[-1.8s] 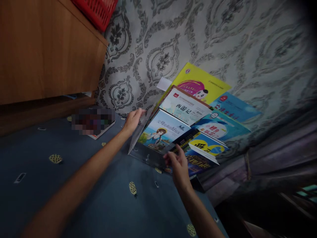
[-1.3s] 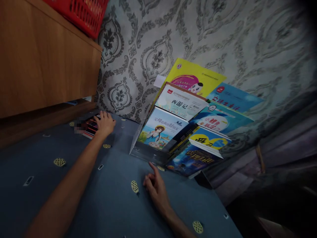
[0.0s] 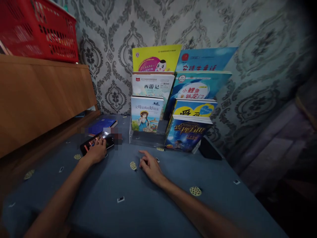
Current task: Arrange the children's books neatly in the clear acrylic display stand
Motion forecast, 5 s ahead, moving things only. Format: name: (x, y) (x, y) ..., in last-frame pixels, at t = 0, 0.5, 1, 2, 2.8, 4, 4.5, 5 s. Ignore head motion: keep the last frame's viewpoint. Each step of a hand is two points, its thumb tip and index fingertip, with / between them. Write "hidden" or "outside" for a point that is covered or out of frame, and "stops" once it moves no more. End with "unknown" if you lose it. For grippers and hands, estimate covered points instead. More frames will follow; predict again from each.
red and black paperback book: (98, 145) (106, 163) (150, 184) (150, 185) (151, 185) (146, 181) (147, 184) (147, 184)
left hand: (104, 149)/(105, 140) (106, 174)/(112, 162) (150, 208)/(157, 187) (148, 179)/(144, 161) (147, 178)/(143, 161) (137, 167)/(137, 168) (169, 132)/(168, 122) (161, 144)/(163, 134)
right hand: (140, 159)/(136, 152) (142, 160)/(136, 159) (144, 179)/(137, 173) (155, 180)/(153, 162) (158, 179)/(158, 165) (166, 173)/(160, 168) (219, 130)/(214, 127) (195, 145)/(191, 142)

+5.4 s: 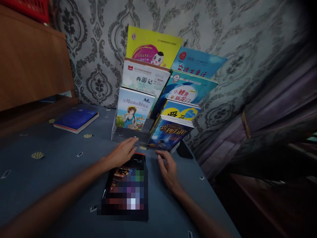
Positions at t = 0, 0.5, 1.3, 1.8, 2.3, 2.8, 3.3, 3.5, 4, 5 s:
red and black paperback book: (125, 184) (127, 183) (125, 180) (123, 194) (118, 224) (138, 176) (124, 174) (122, 174) (119, 176) (117, 177)
left hand: (135, 147)/(140, 139) (130, 160)/(133, 156) (128, 159)/(131, 153) (127, 168)/(130, 161) (125, 192)/(130, 181) (110, 172)/(122, 176) (118, 162)/(114, 158) (116, 165)/(113, 160) (125, 157)/(127, 155) (124, 156)/(128, 153)
right hand: (159, 155)/(154, 153) (138, 171)/(134, 162) (144, 168)/(139, 158) outside/(136, 199) outside (172, 193)/(158, 186) (149, 149)/(147, 156) (143, 155)/(148, 158) (145, 158)/(144, 156) (149, 159)/(142, 160)

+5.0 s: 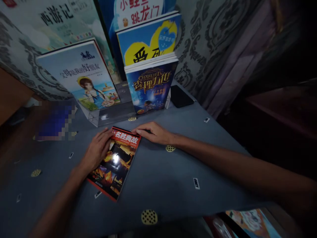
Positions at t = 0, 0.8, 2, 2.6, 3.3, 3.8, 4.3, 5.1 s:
red and black paperback book: (114, 161) (113, 160) (113, 161) (103, 163) (98, 169) (98, 175) (100, 170) (104, 160)
left hand: (110, 141)/(115, 134) (135, 147)/(130, 147) (131, 154)/(131, 147) (117, 193)/(119, 173) (111, 191)/(117, 182) (111, 194)/(116, 184) (103, 179)/(109, 168) (90, 141)/(92, 141)
right hand: (135, 131)/(130, 135) (135, 128)/(131, 133) (134, 152)/(135, 145) (122, 147)/(117, 135) (120, 179)/(108, 174) (117, 189)/(106, 187) (115, 184)/(110, 177) (107, 159)/(110, 139)

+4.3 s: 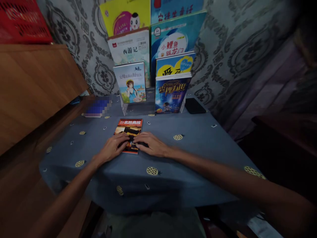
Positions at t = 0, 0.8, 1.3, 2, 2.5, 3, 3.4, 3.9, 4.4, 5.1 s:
red and black paperback book: (127, 136) (127, 136) (129, 132) (131, 133) (130, 132) (129, 139) (131, 140) (132, 138) (133, 139) (134, 119)
left hand: (127, 142)/(131, 139) (122, 120)/(122, 121) (119, 117)/(122, 116) (119, 117)/(123, 117) (119, 117)/(121, 116) (127, 119)/(130, 121) (141, 128)/(141, 125) (148, 139)/(146, 131) (133, 125)/(131, 120) (117, 111)/(124, 118)
right hand: (136, 145)/(132, 142) (130, 133)/(134, 123) (135, 123)/(138, 112) (138, 122)/(139, 114) (138, 120)/(141, 111) (143, 123)/(144, 117) (146, 130)/(145, 123) (150, 124)/(147, 125) (149, 124)/(148, 120) (142, 119)/(139, 124)

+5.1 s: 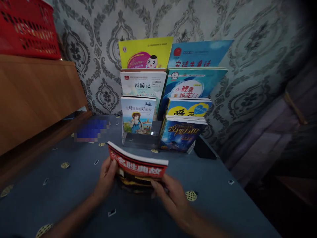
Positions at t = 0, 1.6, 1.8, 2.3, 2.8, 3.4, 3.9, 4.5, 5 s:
red and black paperback book: (137, 173) (140, 106) (139, 114) (137, 123) (137, 128) (138, 131) stops
left hand: (116, 157)/(123, 162) (130, 118)/(118, 102) (131, 121)/(123, 109) (124, 124)/(123, 115) (124, 128)/(122, 123) (125, 127)/(121, 126) (125, 127)/(122, 126) (124, 126)/(120, 124) (124, 125)/(119, 124)
right hand: (151, 180)/(144, 183) (154, 119)/(153, 107) (151, 123)/(149, 117) (147, 127)/(145, 125) (148, 131)/(146, 128) (151, 130)/(151, 125) (151, 129)/(151, 123) (151, 128)/(157, 116) (150, 126)/(157, 112)

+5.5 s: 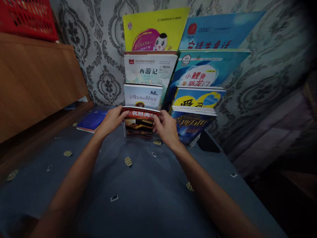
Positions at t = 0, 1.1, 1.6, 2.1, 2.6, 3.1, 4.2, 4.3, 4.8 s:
plain blue paperback book: (92, 120) (92, 120) (92, 120) (92, 120) (92, 120) (92, 128) (118, 169) stops
left hand: (128, 112)/(126, 115) (126, 108)/(126, 115) (130, 108)/(128, 111) (103, 101)/(105, 104) (101, 128)/(95, 124) (88, 137)/(92, 135) (108, 190)/(116, 180) (115, 186)/(121, 173) (103, 170)/(106, 157)
right hand: (154, 115)/(153, 116) (154, 115)/(153, 119) (155, 112)/(153, 112) (150, 116)/(147, 109) (119, 161)/(117, 158) (121, 161)/(119, 161) (125, 167)/(127, 152) (127, 166)/(128, 151) (128, 166)/(129, 152)

